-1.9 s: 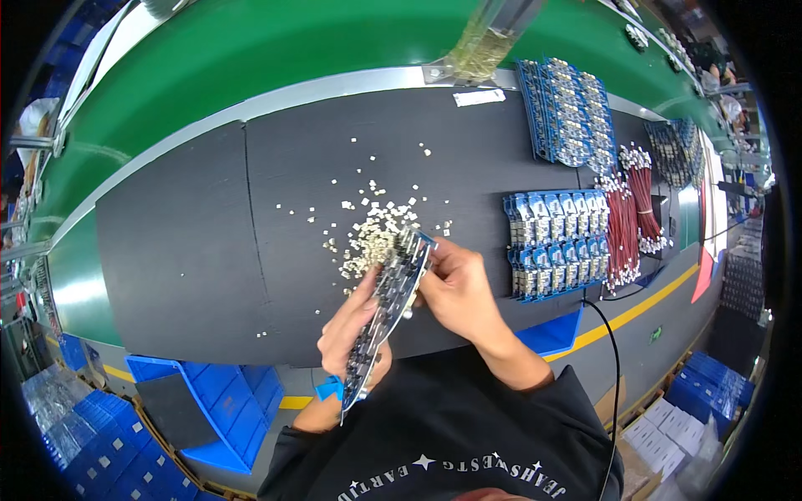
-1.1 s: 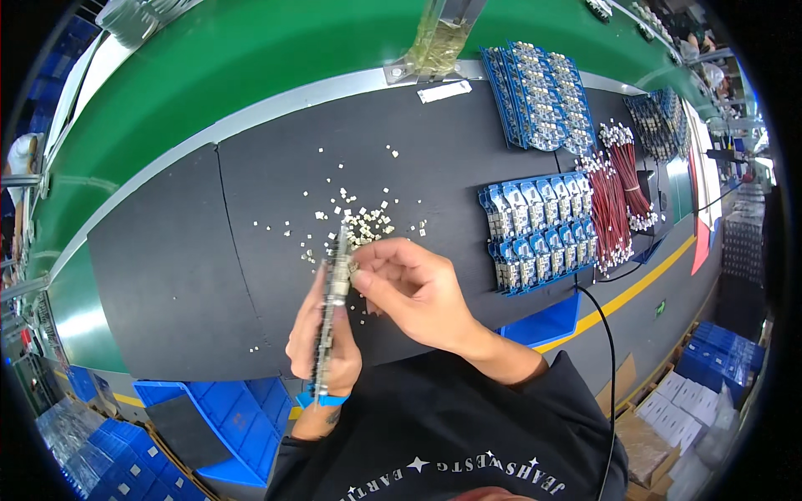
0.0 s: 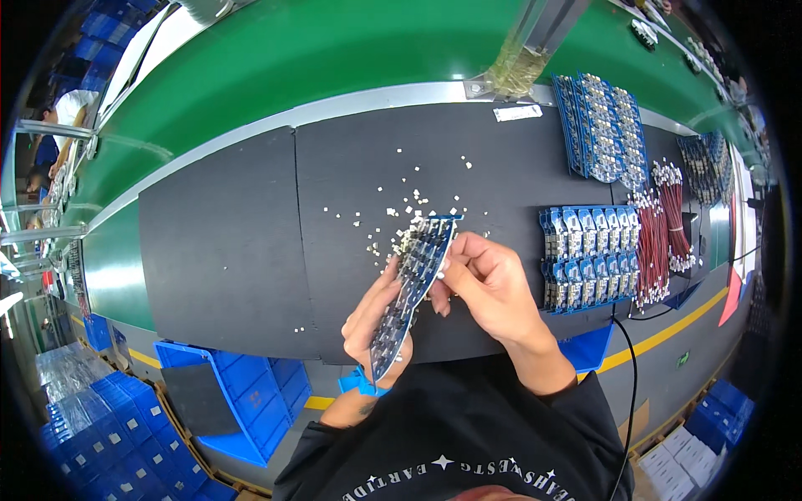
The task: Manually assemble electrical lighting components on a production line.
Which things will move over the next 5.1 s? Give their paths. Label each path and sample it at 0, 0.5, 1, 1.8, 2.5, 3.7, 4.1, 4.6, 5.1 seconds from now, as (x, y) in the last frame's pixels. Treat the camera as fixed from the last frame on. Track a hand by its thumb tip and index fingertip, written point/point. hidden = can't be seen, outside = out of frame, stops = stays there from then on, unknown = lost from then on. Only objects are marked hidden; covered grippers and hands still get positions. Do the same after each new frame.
blue circuit board panel: (409, 286) (386, 268) (355, 255) (388, 267) (387, 268) (381, 245) (397, 248) (398, 255) (339, 246)
left hand: (401, 294)/(396, 281) (391, 292)/(373, 271) (383, 285)/(361, 266) (400, 312)/(381, 273) (398, 306)/(390, 275) (400, 296)/(390, 263) (412, 300)/(399, 267) (408, 285)/(392, 259) (359, 277)/(323, 243)
right hand: (438, 261)/(429, 263) (453, 260)/(447, 262) (444, 256)/(434, 260) (419, 285)/(424, 267) (407, 292)/(412, 287) (423, 296)/(423, 293) (396, 300)/(395, 295) (404, 317)/(405, 300) (420, 290)/(425, 282)

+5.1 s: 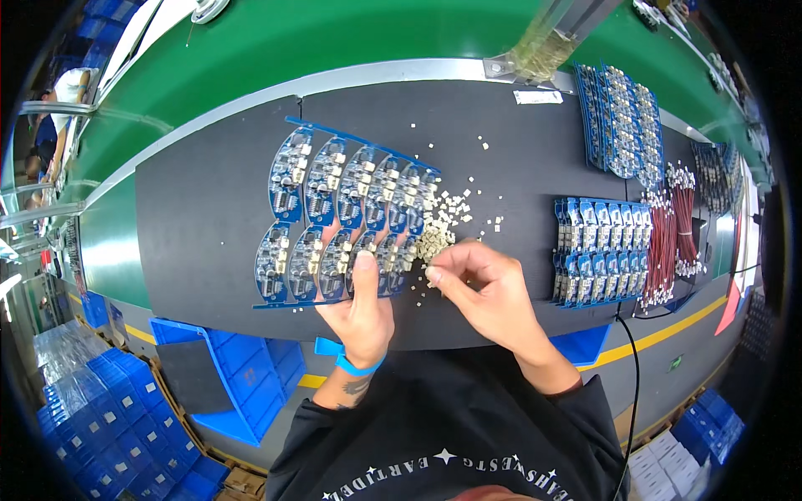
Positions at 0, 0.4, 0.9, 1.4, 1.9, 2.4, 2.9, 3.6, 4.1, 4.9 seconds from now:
blue circuit board panel: (348, 223) (383, 237) (396, 245) (401, 248) (407, 248) (412, 245) (412, 241) (425, 244) (423, 243) (417, 249)
left hand: (369, 257)/(331, 219) (410, 295)/(383, 248) (408, 298)/(398, 258) (413, 295)/(394, 262) (413, 291)/(406, 259) (416, 287)/(413, 255) (410, 283)/(406, 246) stops
right hand: (432, 273)/(437, 266) (431, 263)/(438, 253) (433, 265)/(438, 251) (432, 266)/(438, 248) (427, 270)/(431, 249) (424, 277)/(426, 253) (423, 277)/(427, 251) (427, 277)/(430, 251) (430, 283)/(431, 255) (437, 290)/(435, 258)

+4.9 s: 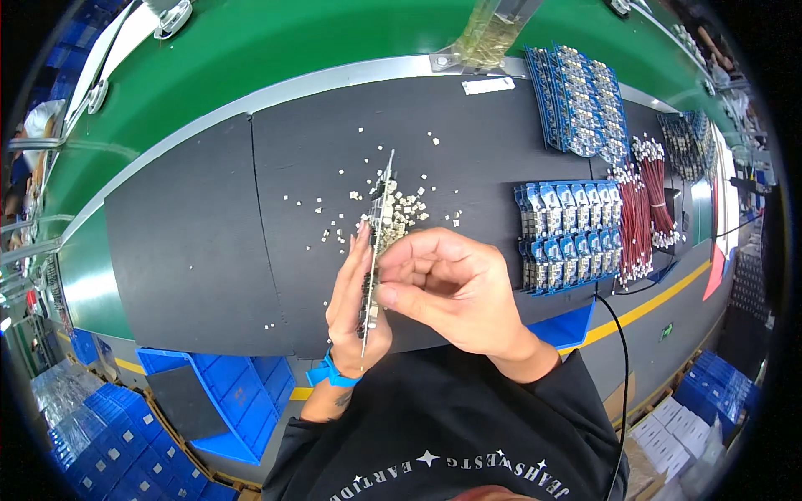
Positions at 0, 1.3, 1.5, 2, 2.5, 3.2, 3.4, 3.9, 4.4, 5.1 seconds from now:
blue circuit board panel: (376, 253) (358, 276) (358, 277) (363, 276) (371, 278) (376, 274) (382, 273) (380, 274) (381, 271) (371, 274)
left hand: (377, 291)/(369, 252) (366, 310)/(356, 287) (364, 312)/(358, 286) (364, 308)/(357, 285) (367, 309)/(364, 284) (367, 304)/(369, 278) (375, 299)/(372, 274) (371, 299)/(368, 274) (373, 301)/(374, 267) (371, 305)/(353, 266)
right hand: (391, 294)/(385, 262) (403, 226)/(407, 207) (401, 224)/(405, 204) (402, 227)/(406, 206) (398, 225)/(403, 200) (405, 228)/(405, 199) (409, 234)/(411, 201) (411, 230)/(410, 202) (415, 225)/(418, 192) (388, 260)/(382, 177)

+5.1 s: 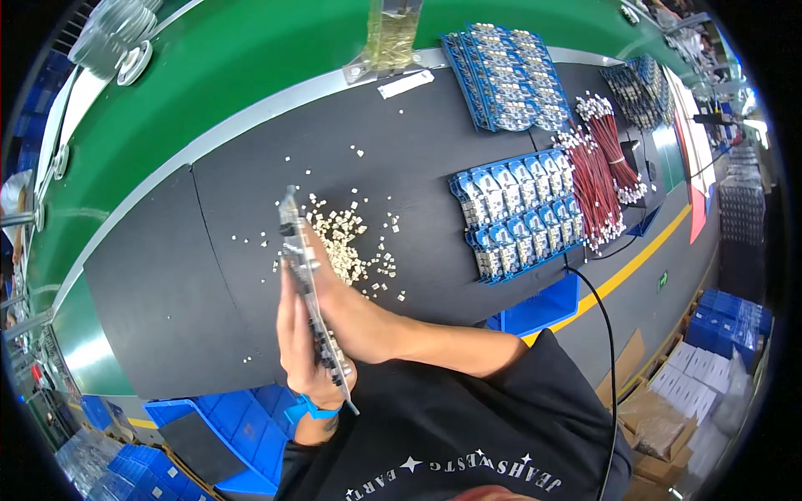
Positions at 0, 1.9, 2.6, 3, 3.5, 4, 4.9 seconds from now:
blue circuit board panel: (311, 298) (527, 211) (516, 215) stops
blue circuit board panel: (514, 79) (514, 79) (514, 79) (514, 73) (591, 56) (349, 299) (322, 317)
left hand: (323, 326)/(291, 293) (517, 293)/(490, 214) (515, 291)/(493, 224) (501, 318)/(484, 256) (382, 322)/(354, 249) (351, 343)/(356, 292) (322, 323)/(302, 318)
right hand: (310, 285)/(302, 204) (588, 220)/(587, 207) (579, 221)/(581, 205) (547, 106)/(568, 111) (690, 102)/(676, 69) (317, 252)/(278, 220) (353, 271)/(354, 283)

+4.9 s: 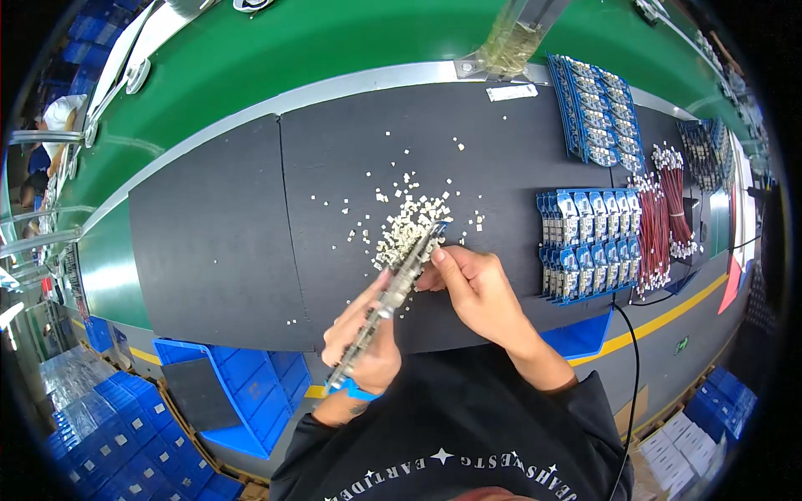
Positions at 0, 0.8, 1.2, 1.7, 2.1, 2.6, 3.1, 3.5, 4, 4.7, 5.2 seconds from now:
blue circuit board panel: (392, 296) (372, 277) (366, 268) (386, 279) (381, 276) (389, 273) (396, 263) (340, 234) (363, 241) (354, 235) (359, 236)
left hand: (390, 302)/(374, 293) (380, 286)/(367, 277) (374, 282)/(365, 275) (392, 287)/(379, 276) (383, 287)/(376, 276) (388, 281)/(379, 267) (387, 275)/(380, 261) (350, 278)/(316, 245) (376, 289)/(358, 258) (375, 284)/(361, 255) (377, 285)/(364, 258)
right hand: (434, 258)/(428, 270) (420, 247)/(424, 244) (420, 251)/(425, 242) (412, 247)/(410, 245) (412, 243)/(405, 242) (416, 246)/(409, 240) (429, 240)/(420, 235) (416, 265)/(420, 261) (420, 280)/(429, 280) (406, 269)/(412, 266) (401, 273)/(403, 272)

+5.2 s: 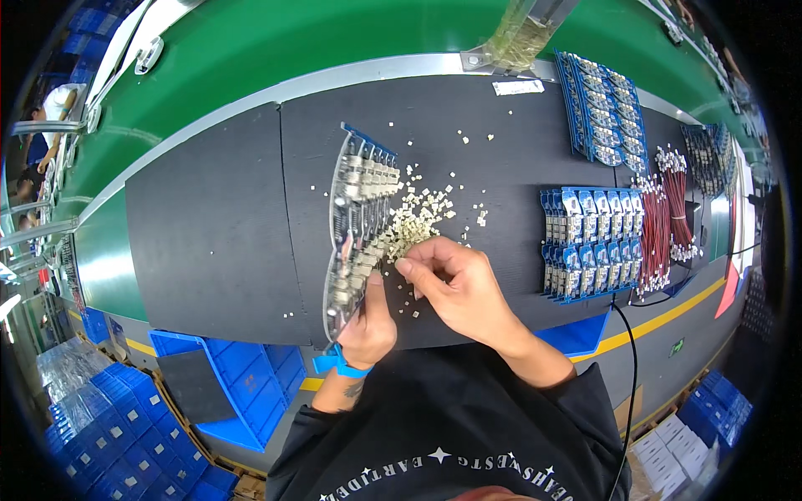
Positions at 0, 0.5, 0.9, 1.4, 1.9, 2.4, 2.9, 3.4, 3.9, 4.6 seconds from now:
blue circuit board panel: (360, 228) (407, 231) (397, 223) (401, 220) (342, 218) (364, 233) (376, 235) (385, 238) (386, 236) (395, 232)
left hand: (377, 279)/(364, 251) (387, 275)/(384, 241) (385, 274)/(382, 238) (403, 280)/(383, 236) (364, 267)/(325, 221) (387, 283)/(363, 242) (387, 279)/(369, 252) (396, 282)/(380, 252) (390, 280)/(384, 248) (389, 278)/(387, 244)
right hand: (402, 267)/(404, 266) (408, 274)/(407, 274) (394, 274)/(392, 272) (395, 290)/(393, 282) (414, 258)/(421, 247) (416, 258)/(422, 241) (415, 261)/(421, 245) (407, 252)/(414, 236) (405, 260)/(409, 238) (404, 261)/(408, 236)

